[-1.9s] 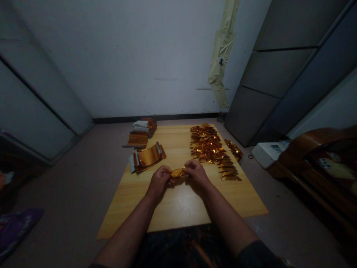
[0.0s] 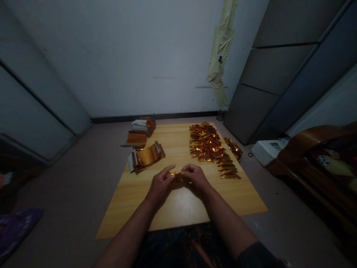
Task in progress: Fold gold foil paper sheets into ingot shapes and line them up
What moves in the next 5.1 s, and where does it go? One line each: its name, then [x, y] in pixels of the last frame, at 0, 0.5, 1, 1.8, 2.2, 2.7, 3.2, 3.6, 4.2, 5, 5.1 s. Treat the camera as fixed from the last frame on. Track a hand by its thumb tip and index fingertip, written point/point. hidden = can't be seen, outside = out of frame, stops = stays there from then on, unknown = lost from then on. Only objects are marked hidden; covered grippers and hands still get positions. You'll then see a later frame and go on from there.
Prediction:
left hand: [175, 175]/[175, 166] [175, 176]/[175, 169] [175, 177]/[177, 178] [176, 179]/[177, 180] [174, 187]/[178, 180] [174, 187]/[178, 180] [177, 182]/[176, 182] [176, 178]/[176, 180] [175, 178]/[174, 178] stops
right hand: [181, 174]/[183, 172] [181, 174]/[183, 173] [182, 174]/[182, 175] [183, 173]/[181, 174] [179, 174]/[182, 172] [184, 174]/[183, 172] [190, 174]/[188, 172] [187, 173]/[187, 172] [186, 179]/[183, 175] [180, 179]/[182, 175] [179, 180]/[180, 174]

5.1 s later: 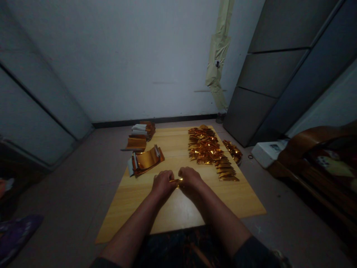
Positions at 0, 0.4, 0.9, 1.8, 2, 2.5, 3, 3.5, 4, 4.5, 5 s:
left hand: [176, 181]/[172, 182] [172, 180]/[173, 177] [169, 178]/[172, 178] [167, 188]/[172, 187] [167, 188]/[172, 186] [169, 188]/[173, 186] [169, 183]/[170, 186] [170, 181]/[171, 184] [170, 181]/[171, 183] [180, 181]/[172, 183] [179, 181]/[174, 180]
right hand: [179, 183]/[180, 177] [180, 181]/[176, 180] [180, 181]/[177, 181] [172, 180]/[176, 175] [173, 180]/[177, 175] [179, 180]/[178, 176] [175, 185]/[178, 180] [178, 182]/[178, 179] [182, 183]/[178, 180] [188, 184]/[183, 182] [188, 183]/[184, 180]

